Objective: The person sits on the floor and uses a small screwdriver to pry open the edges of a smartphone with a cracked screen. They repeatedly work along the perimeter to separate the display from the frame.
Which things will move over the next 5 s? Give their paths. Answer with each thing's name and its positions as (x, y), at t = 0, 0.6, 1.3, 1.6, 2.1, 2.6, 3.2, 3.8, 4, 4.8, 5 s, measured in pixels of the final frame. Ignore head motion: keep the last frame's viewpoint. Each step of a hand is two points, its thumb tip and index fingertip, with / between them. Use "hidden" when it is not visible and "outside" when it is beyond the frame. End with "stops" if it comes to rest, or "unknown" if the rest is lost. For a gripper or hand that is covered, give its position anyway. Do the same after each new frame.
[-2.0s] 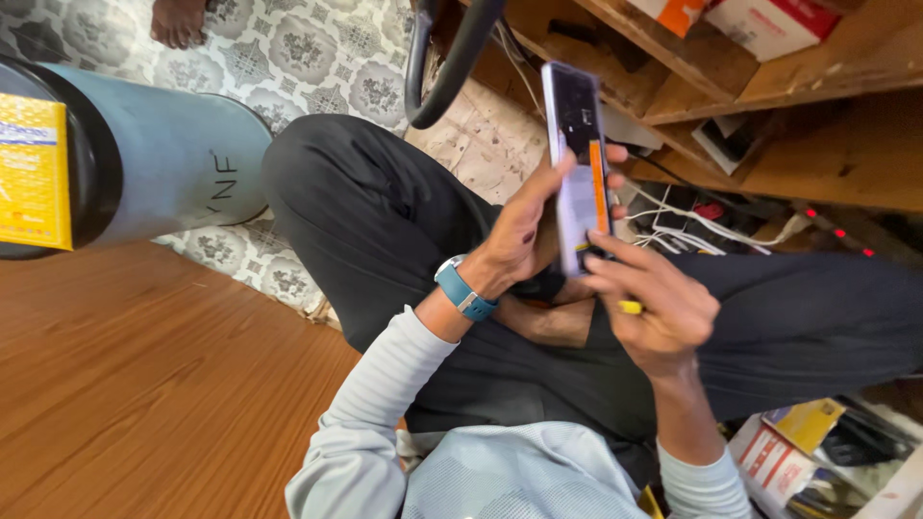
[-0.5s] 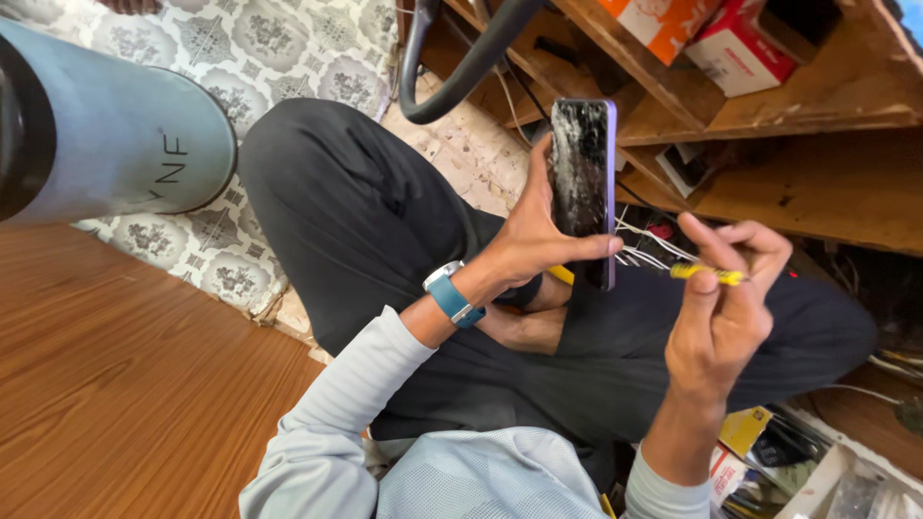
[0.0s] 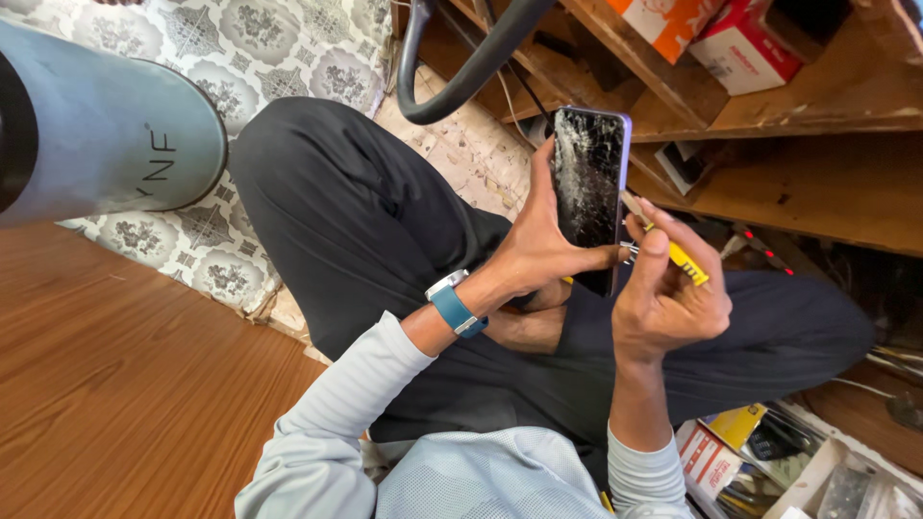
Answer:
purple smartphone with cracked screen: (590, 193) (580, 180) (590, 194) (589, 193) (591, 187) (579, 182) (600, 209) (595, 207) (593, 203) (581, 180) (573, 170)
small yellow screwdriver: (669, 245) (623, 250) (675, 237) (673, 238) (654, 242) (646, 200) (670, 326) (637, 353) (634, 350) (653, 296) (649, 290)
left hand: (626, 255)/(568, 129) (619, 245)/(545, 123) (625, 260)/(577, 138) (625, 260)/(571, 137) (624, 257)/(556, 132) (616, 243)/(549, 132) (612, 266)/(594, 141) (609, 262)/(582, 135) (610, 261)/(580, 131) (592, 222)/(610, 159) (592, 217)/(601, 151)
right hand: (661, 226)/(664, 210) (617, 213)/(628, 203) (665, 216)/(672, 204) (659, 216)/(665, 202) (640, 207)/(646, 196) (624, 173)/(637, 154) (626, 306)/(649, 273) (633, 302)/(630, 279) (633, 301)/(629, 279) (622, 264)/(624, 252) (624, 258)/(624, 247)

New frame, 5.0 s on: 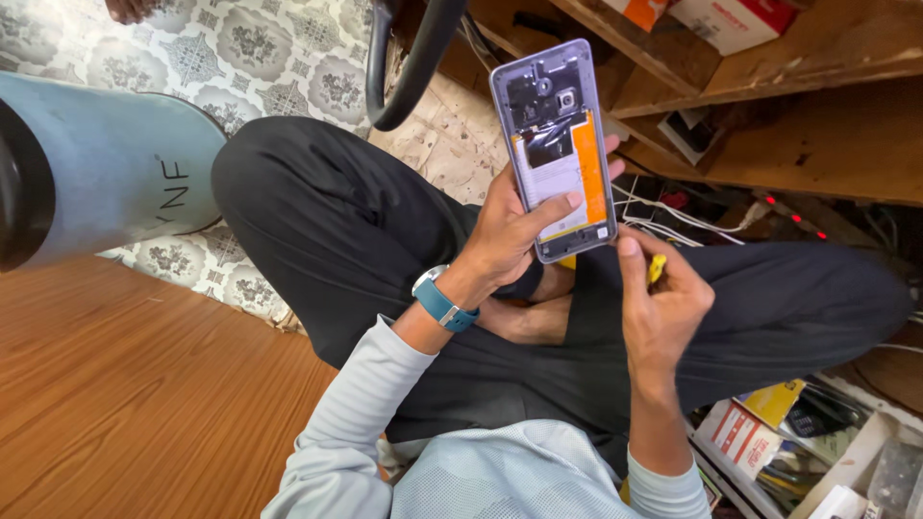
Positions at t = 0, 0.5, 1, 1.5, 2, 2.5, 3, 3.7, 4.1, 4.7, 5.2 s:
purple smartphone with cracked screen: (557, 151) (594, 155) (578, 167) (577, 178) (578, 185) (582, 192) (581, 193) (583, 211) (584, 200) (611, 208) (577, 172)
small yellow screwdriver: (655, 270) (644, 240) (649, 255) (676, 230) (651, 209) (645, 216) (643, 216) (608, 251) (621, 237) (642, 237) (663, 237)
left hand: (580, 200)/(587, 127) (595, 213)/(603, 160) (586, 201)/(580, 155) (582, 185)/(581, 161) (582, 192)/(582, 164) (585, 197)/(584, 174) (586, 200)/(586, 175) (576, 211)/(573, 150) (601, 206)/(588, 126) (584, 200)/(582, 135) (543, 169)/(565, 101)
right hand: (625, 238)/(625, 226) (612, 222)/(622, 218) (614, 239)/(628, 242) (642, 216)/(648, 203) (630, 206)/(625, 191) (622, 209)/(617, 200) (620, 209)/(615, 199) (592, 279)/(591, 229) (588, 256)/(592, 211) (658, 239)/(610, 218) (620, 239)/(638, 204)

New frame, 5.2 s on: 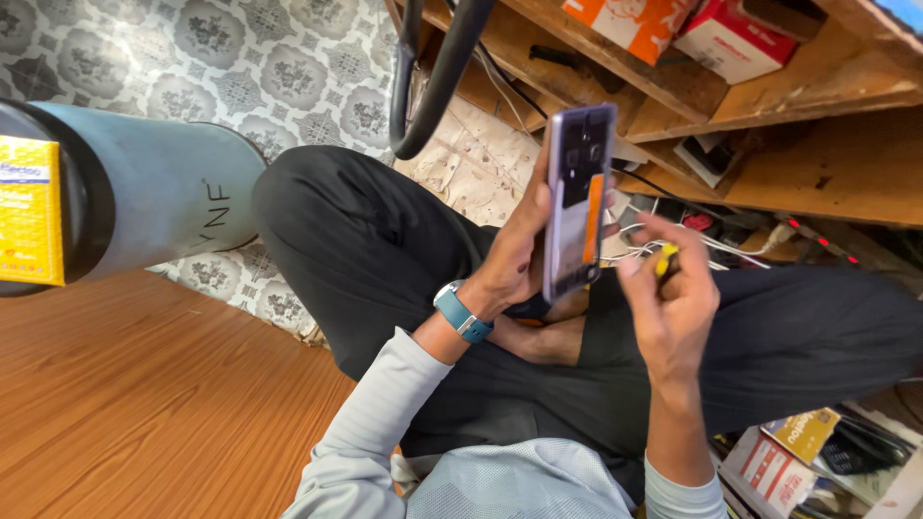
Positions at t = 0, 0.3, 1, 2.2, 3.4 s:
purple smartphone with cracked screen: (578, 199) (572, 229) (579, 280) (572, 276) (567, 270)
small yellow screwdriver: (665, 259) (637, 292) (711, 297) (620, 283) (633, 277)
left hand: (544, 198)/(567, 133) (599, 233)/(560, 167) (576, 221)/(582, 237) (573, 214)/(554, 231) (576, 216)/(571, 220)
right hand: (623, 262)/(640, 228) (599, 279)/(607, 265) (703, 283)/(687, 261) (612, 274)/(616, 266) (630, 270)/(633, 260)

